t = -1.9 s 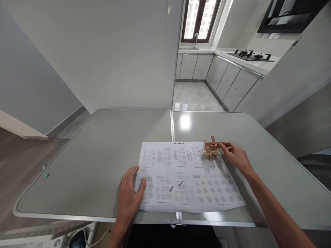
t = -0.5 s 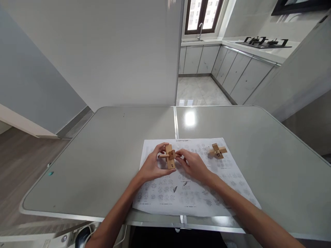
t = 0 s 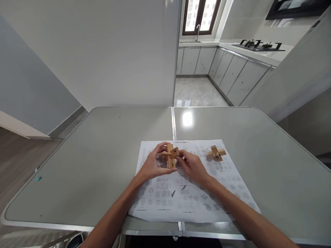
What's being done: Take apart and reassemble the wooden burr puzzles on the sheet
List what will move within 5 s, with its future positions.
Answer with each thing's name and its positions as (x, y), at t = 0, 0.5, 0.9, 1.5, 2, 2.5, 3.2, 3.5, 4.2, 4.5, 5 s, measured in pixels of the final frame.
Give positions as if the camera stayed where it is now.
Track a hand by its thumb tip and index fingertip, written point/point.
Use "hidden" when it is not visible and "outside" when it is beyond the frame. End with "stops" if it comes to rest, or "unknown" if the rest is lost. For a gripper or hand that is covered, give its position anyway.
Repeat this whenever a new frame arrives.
flat notched wooden slat: (174, 153) (173, 152) (168, 160) (167, 160) (167, 161) (167, 158) (171, 158) (175, 163) (154, 147) (154, 149) (146, 156)
flat slotted wooden slat: (171, 157) (170, 156) (171, 157) (172, 159) (173, 159) (174, 156) (174, 145) (177, 146) (175, 151) (173, 154) (170, 160)
flat wooden slat with T-shaped notch: (168, 154) (167, 154) (176, 155) (177, 156) (177, 155) (177, 153) (178, 149) (180, 145) (178, 151) (176, 153) (174, 158)
left hand: (177, 171)/(170, 144) (178, 170)/(169, 145) (176, 170)/(170, 147) (178, 172)/(171, 149) (178, 173)/(170, 148) (181, 173)/(177, 153) (177, 162)/(177, 159) (178, 166)/(180, 163) (154, 146)/(155, 144) (157, 147)/(158, 143) (179, 177)/(172, 146)
right hand: (178, 157)/(174, 158) (177, 156)/(173, 154) (179, 156)/(183, 163) (180, 155)/(184, 165) (181, 153)/(186, 164) (183, 150)/(184, 161) (183, 147)/(184, 158) (187, 144)/(186, 153) (184, 149)/(187, 159) (183, 151)/(186, 162) (180, 155)/(184, 165)

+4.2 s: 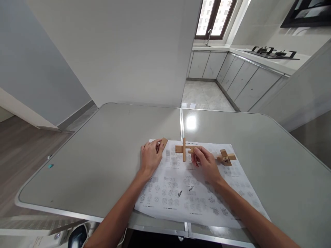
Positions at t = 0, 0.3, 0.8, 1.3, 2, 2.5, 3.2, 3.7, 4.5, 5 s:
flat notched wooden slat: (163, 144) (164, 146) (158, 150) stops
flat slotted wooden slat: (184, 149) (183, 152) (180, 158) (179, 158) (181, 159) (180, 159) (179, 158) (178, 158) (163, 143) (162, 147)
flat wooden slat with T-shaped notch: (187, 149) (186, 152) (184, 156) (184, 156) (188, 155) (188, 155) (189, 155) (189, 156) (185, 155) (183, 157)
left hand: (163, 144)/(163, 142) (166, 144)/(167, 141) (188, 175)/(182, 144) (188, 172)/(180, 148) (189, 173)/(181, 149) (186, 173)/(181, 149) (186, 172)/(179, 147) (185, 173)/(178, 149) (171, 151)/(159, 135) (171, 153)/(160, 138)
right hand: (195, 148)/(196, 159) (193, 150)/(195, 161) (190, 153)/(193, 164) (192, 153)/(196, 164) (196, 150)/(200, 163) (196, 151)/(200, 163) (197, 151)/(200, 163) (197, 152)/(199, 164) (194, 152)/(197, 163) (190, 153)/(194, 166)

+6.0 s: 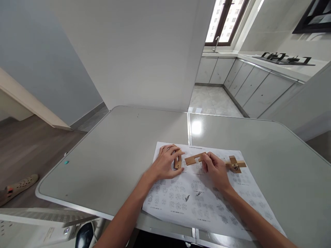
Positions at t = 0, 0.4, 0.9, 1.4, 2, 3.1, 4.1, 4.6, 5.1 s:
flat slotted wooden slat: (178, 161) (178, 153) (177, 152) (176, 150) (175, 150) (171, 152) stops
flat wooden slat with T-shaped notch: (194, 159) (189, 162) (189, 159) (185, 158) (179, 155) (178, 153) hidden hidden (180, 151)
chunky pale wooden burr puzzle: (235, 165) (235, 165) (235, 165) (235, 165) (235, 165) (234, 164) (187, 160) (189, 160) (188, 163)
left hand: (183, 170)/(187, 155) (174, 159)/(185, 151) (185, 161)/(184, 160) (180, 158)/(177, 160) (180, 159)/(177, 147) (180, 159)/(184, 156) (194, 171)/(189, 152) (196, 172)/(192, 153) (194, 167)/(192, 160)
right hand: (204, 154)/(207, 167) (197, 157)/(201, 168) (194, 159)/(194, 163) (197, 160)/(196, 156) (196, 160)/(195, 157) (232, 169)/(232, 161) (193, 162)/(191, 160) (196, 161)/(194, 163) (195, 167)/(192, 164)

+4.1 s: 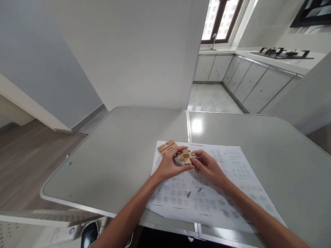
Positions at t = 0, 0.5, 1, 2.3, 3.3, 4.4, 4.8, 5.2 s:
chunky pale wooden burr puzzle: (187, 157) (189, 157) (188, 160) (189, 162) (189, 165) (191, 164) (193, 167) (193, 167)
left hand: (194, 168)/(189, 149) (196, 168)/(192, 150) (194, 163)/(192, 157) (191, 153)/(197, 158) (187, 150)/(187, 159) (189, 154)/(185, 157) (188, 156)/(181, 161) (186, 157)/(179, 161)
right hand: (193, 159)/(191, 157) (196, 158)/(194, 160) (195, 163)/(192, 161) (193, 164)/(193, 161) (191, 162)/(198, 168) (199, 153)/(198, 159) (206, 152)/(202, 159) (197, 157)/(197, 162)

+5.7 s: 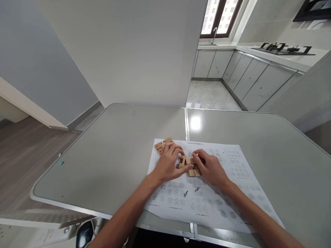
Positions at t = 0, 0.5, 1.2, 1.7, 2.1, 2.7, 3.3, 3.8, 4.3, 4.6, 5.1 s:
flat notched wooden slat: (162, 143) (162, 143) (162, 143) (162, 143) (162, 143) (162, 143) (162, 143) (167, 141) (168, 140) hidden hidden
flat slotted wooden slat: (161, 149) (161, 149) (161, 149) (161, 149) (161, 149) (161, 149) (161, 149) (161, 149) (172, 145) (170, 145) (169, 144)
chunky pale wooden burr puzzle: (190, 167) (184, 166) (173, 162) stops
left hand: (192, 167)/(185, 157) (190, 175)/(191, 160) (165, 175)/(163, 153) (147, 186)/(148, 175) (146, 187)/(147, 178) (146, 184)/(148, 177) (156, 158)/(157, 154) (172, 150)/(166, 146) (172, 151)/(166, 146) (172, 152)/(164, 146) (171, 152)/(163, 146)
right hand: (194, 155)/(194, 159) (192, 156)/(191, 157) (190, 158)/(189, 158) (190, 163)/(188, 160) (188, 167)/(184, 162) (189, 168)/(182, 160) (189, 167)/(183, 161) stops

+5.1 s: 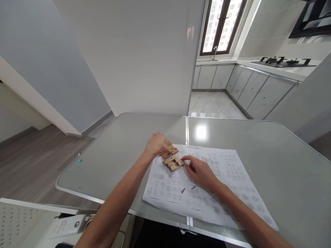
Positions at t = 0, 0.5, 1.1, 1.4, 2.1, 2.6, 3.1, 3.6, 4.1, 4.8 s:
flat notched wooden slat: hidden hidden hidden hidden (151, 142) (151, 142) (153, 140) (155, 134) (194, 164) (185, 141)
flat slotted wooden slat: (170, 147) (170, 147) (169, 146) (169, 146) (184, 139) (212, 150) (207, 152) (207, 153) (212, 150) (206, 152)
flat wooden slat with T-shaped notch: (172, 152) (172, 152) (169, 150) (168, 150) (184, 142) (203, 149) (198, 153) (198, 153) (204, 150) (196, 148)
left hand: (172, 154)/(165, 149) (171, 154)/(164, 149) (167, 151)/(164, 150) (166, 151)/(165, 150) (186, 142)/(183, 143) (184, 137)/(185, 138) (156, 141)/(152, 141) (157, 136)/(157, 139) (198, 168)/(197, 174) (188, 143)/(189, 148)
right hand: (187, 165)/(182, 162) (187, 164)/(183, 162) (187, 165)/(183, 162) (187, 164)/(183, 162) (195, 150)/(190, 146) (207, 143)/(202, 147) (198, 148)/(194, 152) (199, 148)/(195, 153) (204, 145)/(199, 150) (197, 147)/(195, 155)

